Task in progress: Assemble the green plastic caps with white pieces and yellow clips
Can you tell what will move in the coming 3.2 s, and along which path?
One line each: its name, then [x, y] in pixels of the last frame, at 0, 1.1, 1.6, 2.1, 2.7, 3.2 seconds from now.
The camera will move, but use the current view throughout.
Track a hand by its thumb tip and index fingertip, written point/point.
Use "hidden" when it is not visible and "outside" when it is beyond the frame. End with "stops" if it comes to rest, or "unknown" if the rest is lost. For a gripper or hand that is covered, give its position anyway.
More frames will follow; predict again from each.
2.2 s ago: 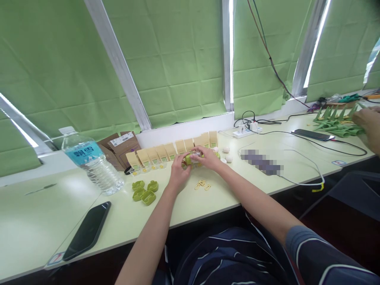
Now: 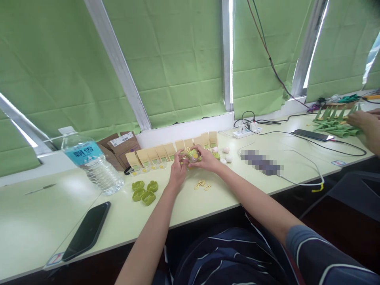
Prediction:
green plastic cap with white piece and yellow band: [194, 154] [193, 160] [190, 160] [191, 160] [189, 164] [189, 164]
left hand: [188, 158]/[183, 150] [188, 159]/[189, 158] [185, 158]/[185, 159] [187, 159]/[184, 158] [168, 162]/[165, 159] [171, 165]/[168, 163]
right hand: [189, 166]/[191, 151] [188, 169]/[194, 159] [189, 170]/[189, 158] [188, 168]/[187, 156] [191, 159]/[192, 161] [190, 171]/[191, 172]

